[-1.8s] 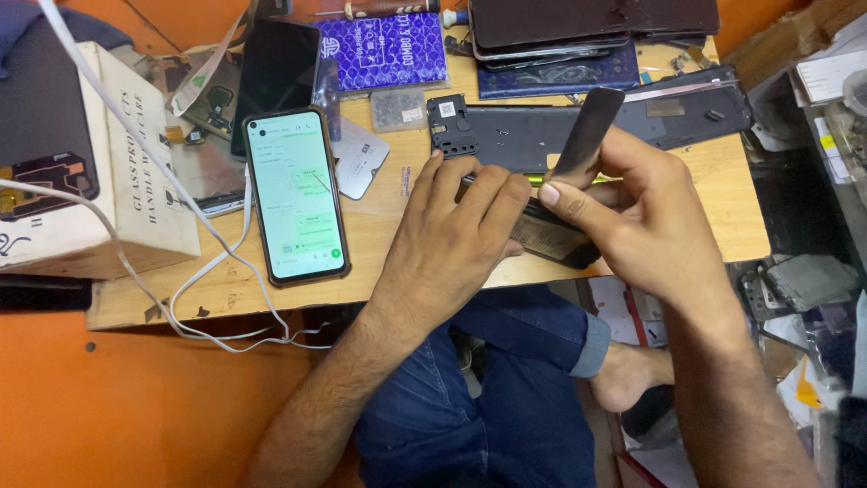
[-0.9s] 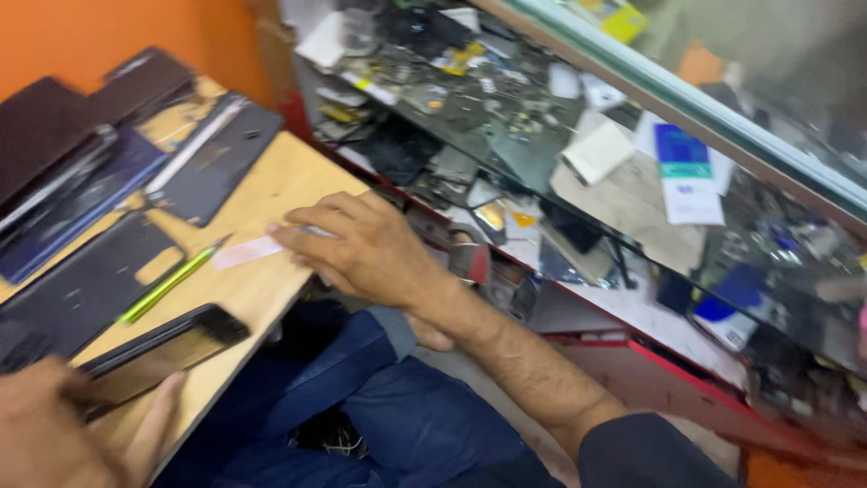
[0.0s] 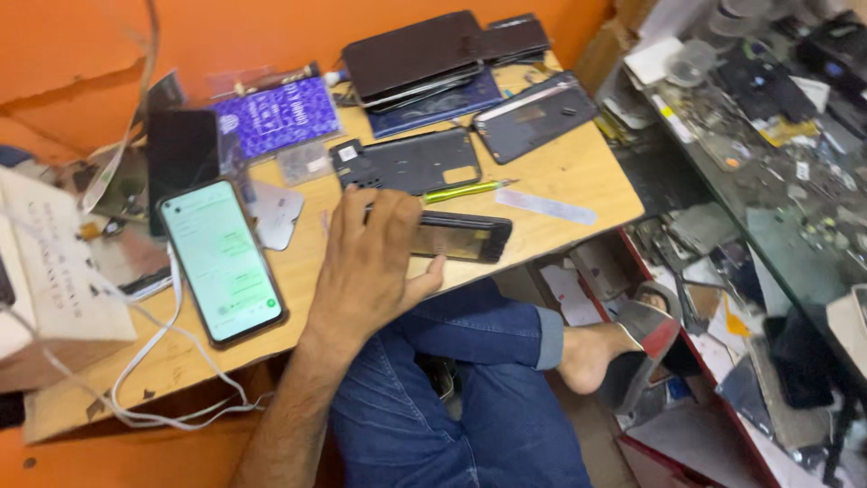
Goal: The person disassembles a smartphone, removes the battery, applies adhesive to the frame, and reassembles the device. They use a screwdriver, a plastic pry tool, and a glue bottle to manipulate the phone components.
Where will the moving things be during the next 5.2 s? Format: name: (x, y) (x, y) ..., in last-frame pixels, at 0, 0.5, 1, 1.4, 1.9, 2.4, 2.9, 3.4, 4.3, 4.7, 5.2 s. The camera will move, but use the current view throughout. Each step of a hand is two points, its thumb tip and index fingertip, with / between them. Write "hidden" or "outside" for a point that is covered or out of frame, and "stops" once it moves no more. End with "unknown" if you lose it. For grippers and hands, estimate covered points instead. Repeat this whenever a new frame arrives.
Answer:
opened black smartphone: (450, 236) (455, 217) (453, 213) (454, 214) stops
glue bottle with green nozzle: hidden (582, 208) (517, 204) (500, 206) (506, 206) (558, 223) (559, 224) (575, 230) (519, 227) (527, 229) (552, 236)
left hand: (434, 260)/(413, 203) (432, 240)/(415, 193) (437, 237)/(417, 190) (434, 239)/(417, 191) (436, 238)/(418, 190) (436, 238)/(418, 194) (437, 243)/(417, 192) stops

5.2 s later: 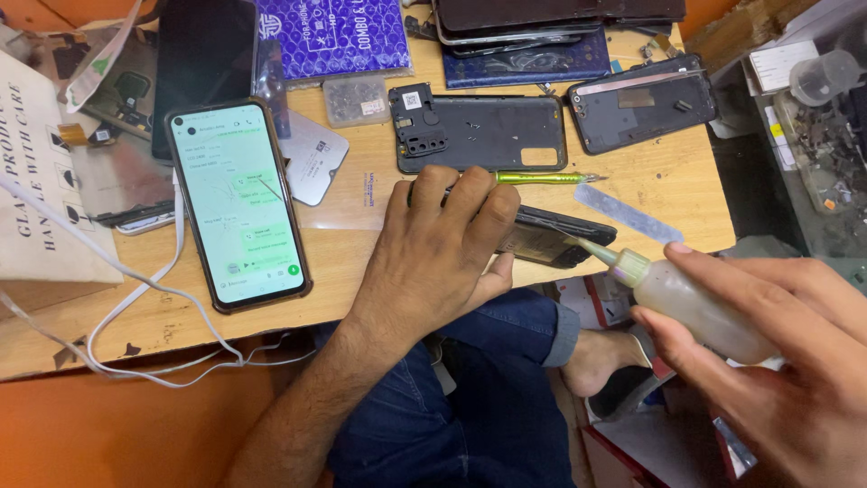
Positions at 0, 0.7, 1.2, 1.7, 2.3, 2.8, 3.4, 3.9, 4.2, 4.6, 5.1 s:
flat metal pry tool: (629, 214) (629, 214) (629, 214) (629, 214) (822, 276) (689, 294) (691, 220) (660, 183) (651, 168) (647, 212) (603, 208)
glue bottle with green nozzle: (694, 305) (740, 323) outside outside stops
right hand: (647, 327)/(678, 247) (677, 336)/(714, 269) (866, 309)/outside outside (739, 294)/(795, 276) (602, 250)/(625, 240) (596, 228)/(620, 221) (579, 216)/(597, 200) (575, 215)/(590, 201) (580, 225)/(586, 210) (545, 224)/(548, 207)

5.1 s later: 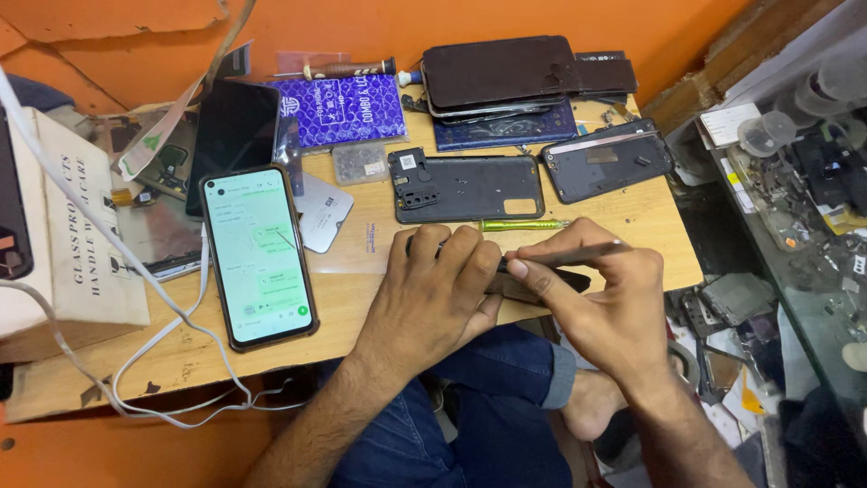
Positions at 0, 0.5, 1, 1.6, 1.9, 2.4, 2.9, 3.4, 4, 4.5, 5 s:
opened black smartphone: (509, 282) (515, 285) (527, 292) (529, 296) (530, 290) (533, 287) (540, 286) (540, 284) (527, 286) (539, 287) (541, 283)
flat metal pry tool: (572, 253) (572, 217) (574, 219) (579, 234) (605, 262) (603, 238) (599, 229) (754, 243) (626, 257) stops
glue bottle with green nozzle: (855, 355) (855, 355) hidden hidden hidden hidden hidden hidden outside outside (666, 311)
left hand: (491, 298)/(491, 246) (491, 302)/(490, 245) (509, 306)/(508, 250) (512, 303)/(506, 255) (513, 295)/(509, 260) (509, 283)/(508, 257) (519, 276)/(515, 252) (514, 295)/(515, 252) (525, 308)/(507, 260) (512, 293)/(512, 254) (507, 272)/(509, 253)
right hand: (522, 268)/(524, 253) (518, 260)/(525, 253) (522, 260)/(531, 254) (527, 270)/(535, 264) (547, 275)/(558, 270) (545, 274)/(553, 267) (548, 269)/(557, 260) (699, 243)/(723, 230) outside (862, 351)/outside (683, 323)/(684, 303)

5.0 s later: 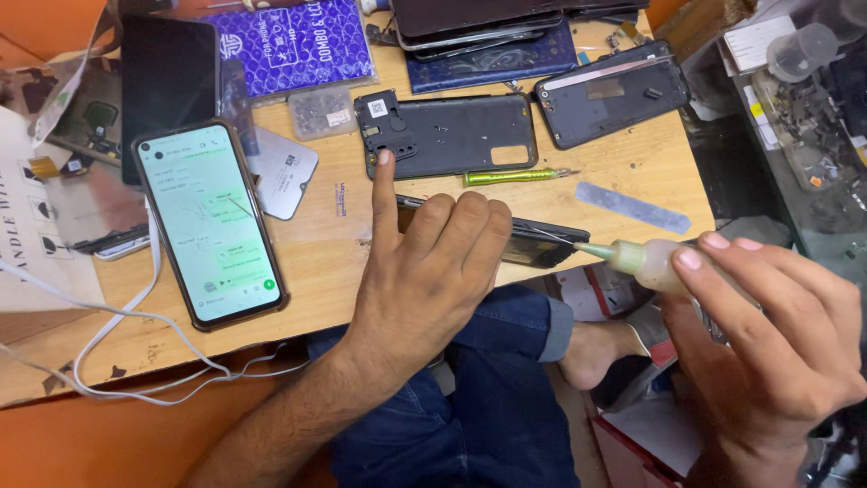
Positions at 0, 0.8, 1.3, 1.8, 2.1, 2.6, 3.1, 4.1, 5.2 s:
glue bottle with green nozzle: (667, 266) (642, 251) (664, 250) (654, 245) (651, 243) (673, 242) (662, 240) (665, 239) outside
left hand: (486, 232)/(488, 210) (484, 232)/(486, 210) (482, 228)/(488, 210) (485, 230)/(488, 210) (486, 229)/(490, 208) (492, 231)/(492, 208) (495, 231)/(491, 211) (495, 233)/(491, 211) (492, 253)/(488, 209)
right hand: (685, 280)/(687, 261) (660, 262)/(644, 242) (681, 275)/(664, 241) (679, 291)/(662, 238) (666, 310)/(654, 231) (685, 265)/(675, 238) (671, 255)/(662, 228) (670, 251)/(672, 226) (817, 303)/(853, 306)

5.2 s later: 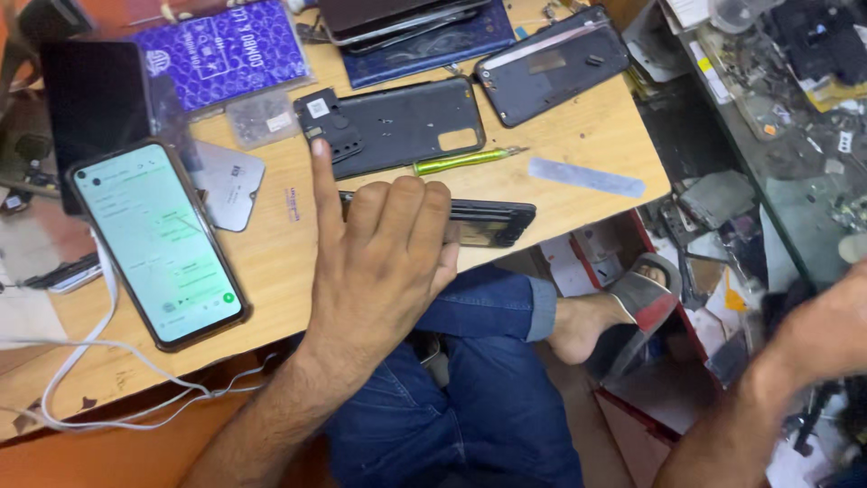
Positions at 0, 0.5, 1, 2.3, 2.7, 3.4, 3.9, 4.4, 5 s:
opened black smartphone: (471, 222) (472, 214) (466, 216) (439, 214) (437, 208) (437, 222) (428, 236) (412, 235) (403, 249)
silver phone battery: hidden hidden hidden (452, 253) (451, 263) (606, 269) (595, 95) (312, 98) (295, 115)
left hand: (444, 232)/(430, 189) (470, 223)/(444, 176) (462, 206)/(451, 169) (393, 260)/(377, 172) (379, 252)/(371, 159) (368, 265)/(364, 188) (363, 271)/(354, 204) (361, 278)/(344, 200) (356, 274)/(328, 187)
right hand: (777, 245)/(811, 244) (463, 230)/(475, 206) (472, 206)/(486, 198) (459, 268)/(465, 247) (449, 272)/(464, 271) (606, 286)/(606, 229) (547, 167)/(595, 54) (311, 160)/(249, 62) (328, 147)/(323, 114)

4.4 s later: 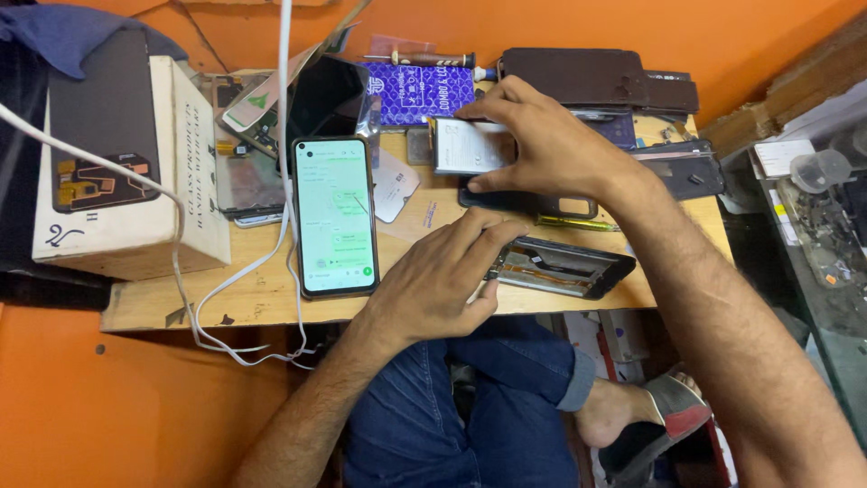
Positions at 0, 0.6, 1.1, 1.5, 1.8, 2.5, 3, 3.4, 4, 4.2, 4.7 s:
opened black smartphone: (555, 267) (547, 275) (593, 328) (592, 346) (595, 360) (591, 385) (588, 367) (619, 352) (665, 353) (666, 338) (569, 263)
silver phone battery: (473, 146) (454, 155) stops
left hand: (493, 290)/(518, 225) (495, 284)/(511, 213) (579, 311)/(630, 225) (606, 327)/(609, 312) (610, 338)/(620, 326) (596, 369)/(593, 351) (623, 390)/(629, 375) (601, 469)/(615, 470) (568, 478)/(546, 437) (611, 445)/(577, 368) (521, 219)/(619, 204)
right hand: (475, 190)/(460, 112) (509, 186)/(505, 162) (635, 303)/(560, 295) (627, 355)/(582, 310) (631, 372)/(586, 318) (624, 401)/(577, 353) (644, 390)/(587, 338) (694, 375)/(607, 313) (719, 395)/(647, 307) (638, 391)/(686, 317) (550, 326)/(605, 278)

